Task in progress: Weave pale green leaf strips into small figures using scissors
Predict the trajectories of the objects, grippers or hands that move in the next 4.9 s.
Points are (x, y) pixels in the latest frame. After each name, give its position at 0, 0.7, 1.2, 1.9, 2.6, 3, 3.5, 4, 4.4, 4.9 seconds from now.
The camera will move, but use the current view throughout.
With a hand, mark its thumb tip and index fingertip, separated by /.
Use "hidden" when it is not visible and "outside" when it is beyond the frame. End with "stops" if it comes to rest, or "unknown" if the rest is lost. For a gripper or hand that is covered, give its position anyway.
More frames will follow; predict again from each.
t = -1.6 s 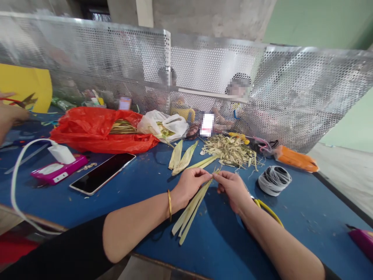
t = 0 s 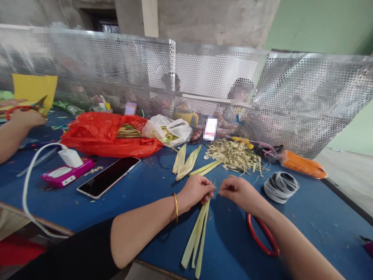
bundle of pale green leaf strips: (200, 226) (201, 229) (191, 217) (190, 217) (190, 213) (191, 214) (195, 210) (199, 212) (203, 220) (200, 221)
left hand: (215, 187)/(214, 192) (220, 191)/(215, 197) (219, 186)/(214, 192) (215, 191)/(215, 188) (209, 185)/(214, 184) (211, 183)/(212, 185) (212, 180)/(211, 184) (207, 177)/(207, 183) (214, 176)/(211, 183) (212, 181)/(208, 189)
right hand: (219, 192)/(222, 196) (217, 182)/(216, 183) (214, 190)/(216, 194) (217, 204)/(219, 207) (215, 187)/(211, 187) (213, 188)/(209, 188) (218, 182)/(219, 186) (217, 178)/(218, 186) (214, 180)/(219, 189) (212, 188)/(219, 194)

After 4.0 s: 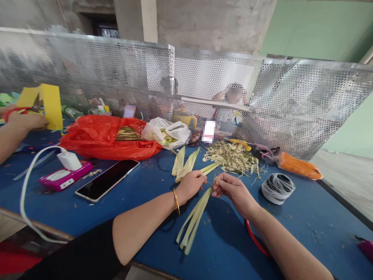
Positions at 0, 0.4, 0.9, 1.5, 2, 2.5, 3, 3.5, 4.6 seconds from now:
bundle of pale green leaf strips: (198, 213) (202, 221) (199, 223) (198, 225) (200, 227) (198, 221) (198, 219) (193, 219) (191, 213)
left hand: (206, 179)/(206, 185) (213, 178)/(209, 185) (211, 183)/(207, 191) (218, 198)/(217, 197) (216, 188)/(214, 190) (214, 185)/(210, 184) (216, 189)/(211, 186) (215, 190)/(212, 188) (209, 183)/(212, 184)
right hand: (215, 180)/(217, 187) (212, 182)/(217, 190) (211, 190)/(217, 195) (214, 185)/(215, 191) (214, 189)/(215, 195) (216, 187)/(219, 194) (218, 193)/(218, 197) (214, 189)/(207, 186) (214, 186)/(212, 182)

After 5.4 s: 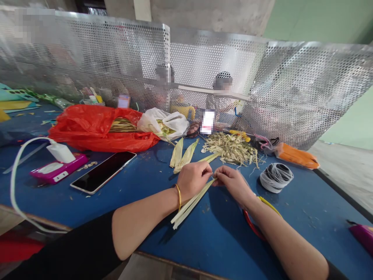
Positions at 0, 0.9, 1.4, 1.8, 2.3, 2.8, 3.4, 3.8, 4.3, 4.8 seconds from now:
bundle of pale green leaf strips: (194, 201) (195, 195) (195, 195) (195, 199) (196, 204) (196, 205) (193, 195) (188, 195) (187, 192) (195, 165)
red and yellow handled scissors: (254, 208) (254, 208) (254, 208) (254, 208) (254, 208) (254, 208) (254, 208) (254, 208) (255, 202) (274, 189)
left hand: (210, 173)/(211, 175) (205, 170)/(203, 173) (210, 163)/(205, 167) (212, 168)/(206, 171) (210, 170)/(206, 172) (215, 169)/(209, 172) (218, 172)/(212, 177) (216, 168)/(204, 174) (214, 168)/(205, 171) (219, 147)/(213, 151)
right hand: (215, 173)/(214, 176) (220, 170)/(220, 173) (220, 170)/(219, 173) (215, 170)/(215, 175) (213, 171)/(215, 179) (210, 175)/(210, 176) (218, 167)/(216, 171) (212, 176)/(208, 183) (265, 218)/(258, 209) (258, 193)/(254, 181)

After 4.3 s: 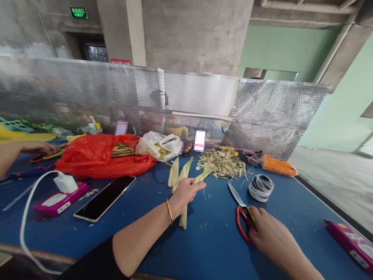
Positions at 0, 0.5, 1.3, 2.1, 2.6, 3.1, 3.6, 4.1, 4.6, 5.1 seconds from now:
bundle of pale green leaf strips: (185, 208) (191, 183) (193, 173) (198, 181) (205, 171) (193, 194) (206, 199) (220, 207) (217, 173) (211, 172)
red and yellow handled scissors: (244, 211) (252, 196) (228, 188) (233, 184) (238, 184) (222, 198) (220, 203) stops
left hand: (207, 184)/(200, 187) (209, 166)/(204, 169) (202, 162)/(202, 168) (210, 171)/(207, 174) (209, 150)/(211, 162) (195, 172)/(203, 173) (198, 174)/(207, 179) (205, 181)/(210, 184) (211, 197)/(219, 198) (215, 196)/(219, 201)
right hand: (255, 226)/(249, 218) (244, 202)/(241, 192) (233, 178)/(214, 187) (230, 176)/(221, 183) (228, 178)/(227, 184) (226, 202)/(224, 199) (200, 190)/(204, 198) (209, 189)/(211, 200) (212, 187)/(213, 188) (215, 180)/(217, 187)

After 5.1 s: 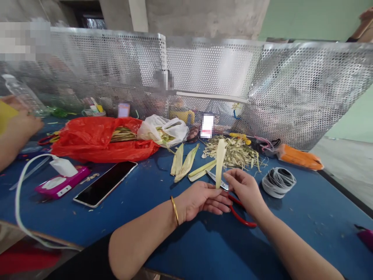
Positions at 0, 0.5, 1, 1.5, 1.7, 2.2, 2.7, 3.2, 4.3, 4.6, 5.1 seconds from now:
bundle of pale green leaf strips: (220, 163) (226, 162) (227, 165) (225, 164) (226, 164) (228, 162) (220, 167) (210, 177) (211, 178) (207, 175) (217, 185)
left hand: (224, 190)/(228, 196) (221, 190)/(224, 194) (220, 190)/(223, 195) (220, 190)/(223, 194) (220, 190)/(226, 194) (218, 179)/(225, 186) (213, 178)/(216, 182) (211, 178)/(214, 181) (213, 175)/(216, 178) (210, 171)/(214, 173) (219, 177)/(225, 188)
right hand: (224, 173)/(227, 180) (222, 177)/(227, 174) (220, 178)/(226, 181) (219, 179)/(224, 181) (221, 179)/(224, 185) (223, 180)/(219, 178) (219, 189)/(212, 191) (212, 197)/(210, 196) (216, 200)/(215, 204) (224, 193)/(213, 196) (225, 173)/(228, 179)

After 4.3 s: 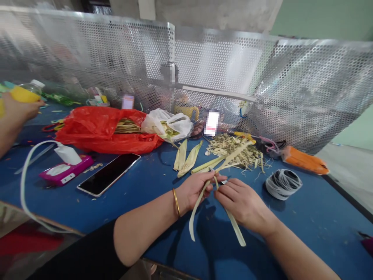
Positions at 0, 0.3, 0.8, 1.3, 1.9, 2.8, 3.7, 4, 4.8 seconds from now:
bundle of pale green leaf strips: (214, 176) (211, 173) (221, 183) (220, 185) (222, 198) (215, 183) (209, 176) (210, 174) (221, 194)
left hand: (216, 172)/(219, 176) (213, 169)/(218, 171) (222, 175)/(228, 186) (225, 177)/(225, 186) (238, 196)/(235, 207) unknown
right hand: (219, 198)/(218, 202) (228, 191)/(216, 194) (230, 171)/(232, 177) (231, 171)/(232, 180) (226, 176)/(222, 169) (218, 194)/(211, 190) (219, 185)/(224, 197) (221, 187)/(224, 194) (227, 188)/(225, 192)

